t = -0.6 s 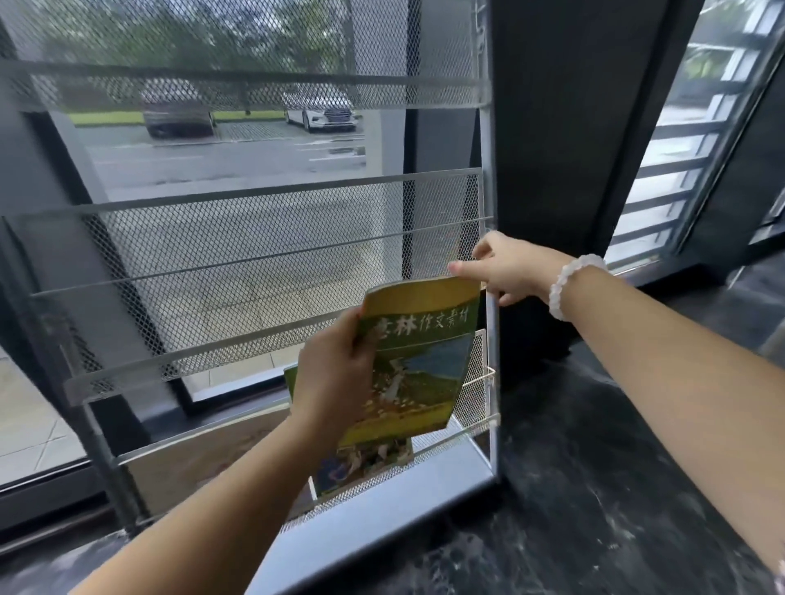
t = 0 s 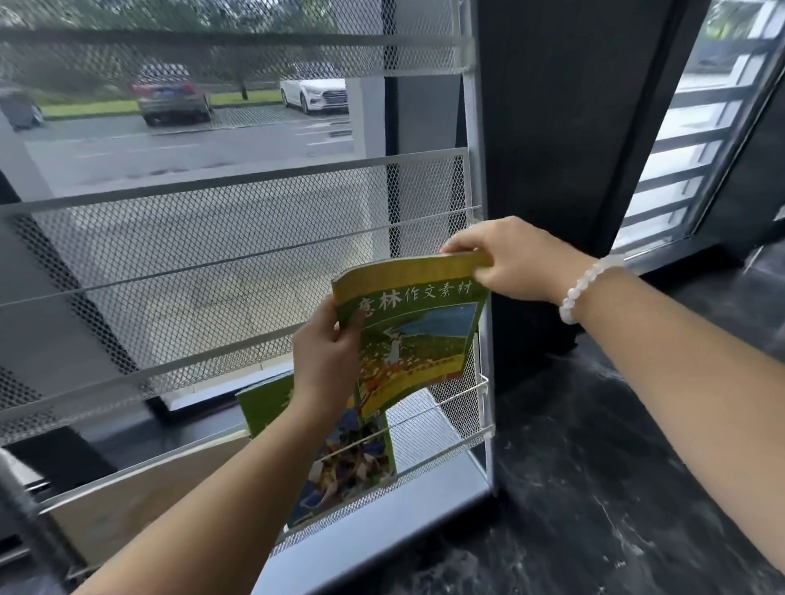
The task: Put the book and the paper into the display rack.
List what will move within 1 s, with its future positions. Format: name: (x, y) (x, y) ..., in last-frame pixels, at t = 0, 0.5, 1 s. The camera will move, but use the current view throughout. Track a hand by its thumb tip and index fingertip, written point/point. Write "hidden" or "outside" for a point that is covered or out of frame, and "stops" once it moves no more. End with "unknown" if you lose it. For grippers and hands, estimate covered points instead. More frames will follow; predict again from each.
yellow and green magazine: (413, 335) (434, 348) (439, 390)
left hand: (360, 307)/(367, 289) (396, 326)/(402, 315) (396, 347)/(401, 337)
right hand: (475, 270)/(434, 261) (489, 277)/(463, 282) (480, 324)/(460, 330)

